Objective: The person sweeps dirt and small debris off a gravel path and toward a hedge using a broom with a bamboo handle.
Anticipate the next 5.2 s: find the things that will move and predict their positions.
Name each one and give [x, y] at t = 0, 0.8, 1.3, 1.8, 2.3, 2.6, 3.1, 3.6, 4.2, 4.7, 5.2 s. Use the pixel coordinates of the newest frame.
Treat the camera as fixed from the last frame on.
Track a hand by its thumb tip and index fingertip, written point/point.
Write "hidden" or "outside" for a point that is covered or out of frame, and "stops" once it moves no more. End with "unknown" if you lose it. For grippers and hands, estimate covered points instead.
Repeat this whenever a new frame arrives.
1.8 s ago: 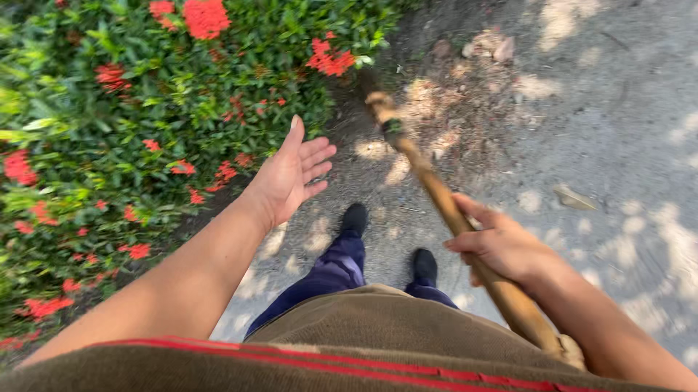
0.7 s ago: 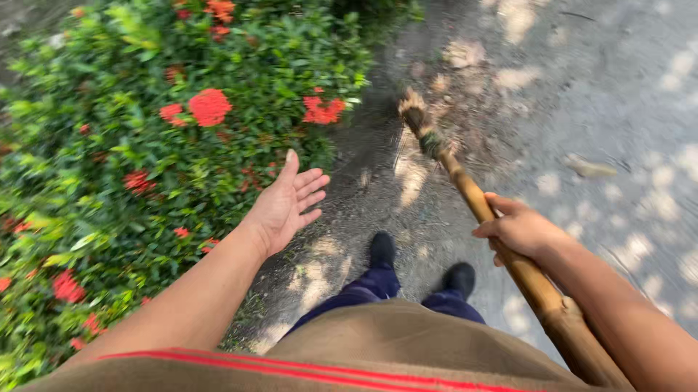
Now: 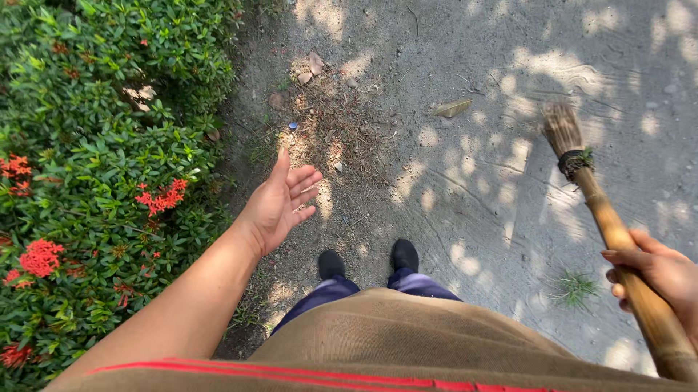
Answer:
stick broom with bamboo handle: [614, 231] [692, 164] [572, 54] outside outside outside outside outside outside outside outside
left hand: [280, 151]/[314, 168] [418, 2]/[425, 51] outside outside outside outside outside outside outside outside outside
right hand: [601, 252]/[608, 244] [669, 167]/[678, 158] [568, 66]/[573, 59] outside outside outside outside outside outside outside outside

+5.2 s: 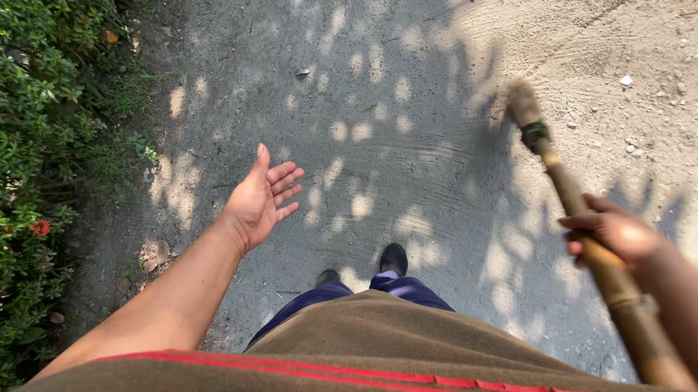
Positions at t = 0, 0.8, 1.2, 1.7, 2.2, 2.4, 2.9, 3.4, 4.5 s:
stick broom with bamboo handle: [576, 212] [579, 79] [416, 49] outside outside outside outside outside outside
left hand: [259, 146]/[292, 166] [270, 21]/[304, 56] outside/[310, 3] outside outside outside outside outside outside
right hand: [563, 220]/[564, 202] [568, 88]/[575, 83] [429, 72]/[436, 62] outside outside outside outside outside outside

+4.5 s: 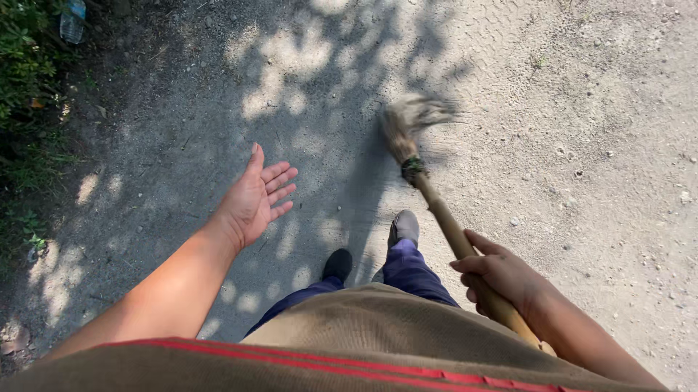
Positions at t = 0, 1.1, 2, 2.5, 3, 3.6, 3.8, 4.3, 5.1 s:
stick broom with bamboo handle: [453, 234] [496, 143] [431, 15] outside outside outside outside outside outside
left hand: [255, 145]/[288, 165] [352, 42]/[367, 81] outside outside outside outside outside outside outside
right hand: [455, 264]/[464, 236] [503, 161]/[498, 141] [452, 31]/[444, 25] outside outside outside outside outside outside

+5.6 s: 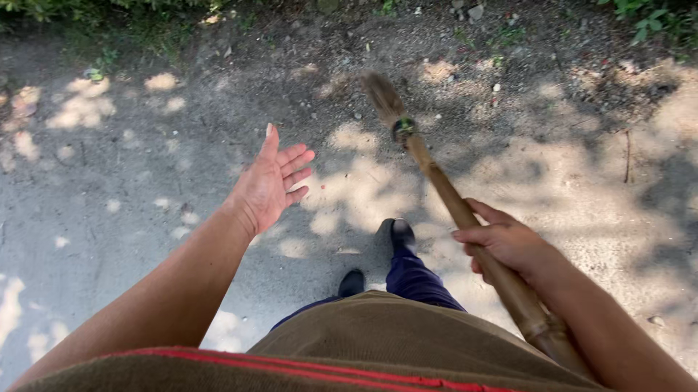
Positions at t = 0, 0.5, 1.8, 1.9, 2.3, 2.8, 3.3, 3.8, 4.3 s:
stick broom with bamboo handle: [465, 218] [532, 184] [357, 153] [381, 144] [280, 154] [462, 92] [407, 63] [417, 37] outside
left hand: [268, 127]/[305, 150] [323, 85]/[347, 116] [132, 84]/[192, 110] [122, 92]/[184, 114] [115, 113]/[174, 132] [149, 61]/[204, 90] outside/[247, 25] [193, 13]/[235, 51] [177, 20]/[224, 53]
right hand: [453, 235]/[464, 204] [520, 195]/[524, 175] [336, 162]/[364, 144] [359, 153]/[387, 137] [264, 174]/[293, 145] [448, 102]/[459, 99] [400, 72]/[411, 56] [410, 45]/[415, 39] outside

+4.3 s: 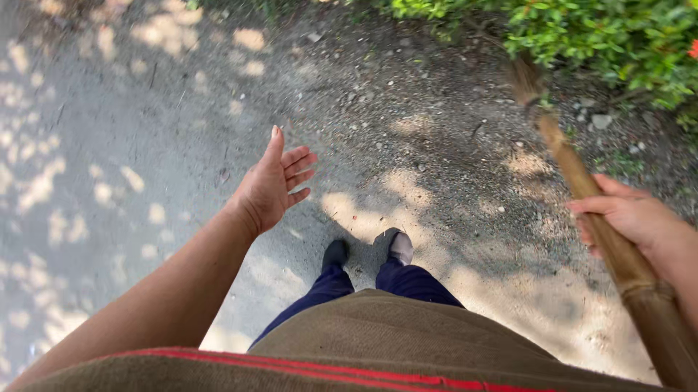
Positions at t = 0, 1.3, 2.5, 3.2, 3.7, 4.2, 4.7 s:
stick broom with bamboo handle: [591, 201] [473, 215] [498, 256] [501, 209] [314, 206] [300, 249] [313, 349]
left hand: [276, 130]/[311, 151] [303, 110]/[338, 132] [175, 112]/[227, 136] [191, 110]/[243, 131] [112, 129]/[174, 146] [97, 138]/[159, 155] [79, 196]/[153, 202]
right hand: [555, 204]/[567, 169] [461, 239]/[483, 198] [477, 269]/[494, 254] [478, 220]/[495, 198] [292, 221]/[328, 193] [280, 261]/[312, 236] [289, 363]/[329, 334]

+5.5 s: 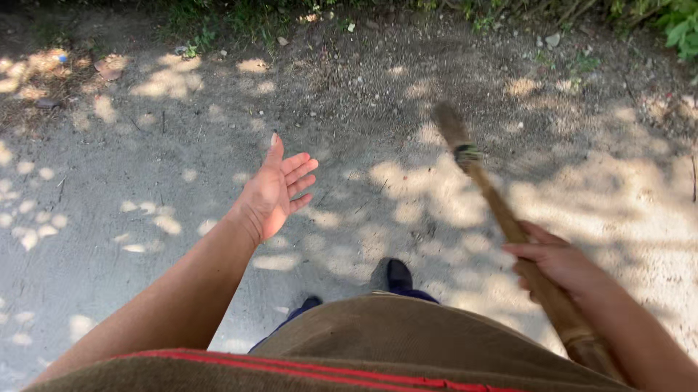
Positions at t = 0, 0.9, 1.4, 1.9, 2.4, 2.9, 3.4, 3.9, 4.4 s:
stick broom with bamboo handle: [513, 231] [381, 356] [262, 388] [419, 366] [310, 312] [346, 240] [439, 152] [334, 132] [434, 75]
left hand: [274, 136]/[310, 157] [120, 240]/[182, 245] [154, 265]/[210, 270] [106, 275]/[169, 277] [94, 235]/[159, 239] [113, 192]/[168, 206] [195, 97]/[238, 123] [206, 50]/[246, 85] [177, 41]/[218, 76]
right hand: [506, 246]/[517, 226] [366, 374]/[393, 345] outside/[287, 380] [401, 375]/[420, 349] [297, 326]/[321, 294] [330, 247]/[348, 224] [430, 155]/[437, 146] [332, 144]/[344, 129] [426, 80]/[432, 75]

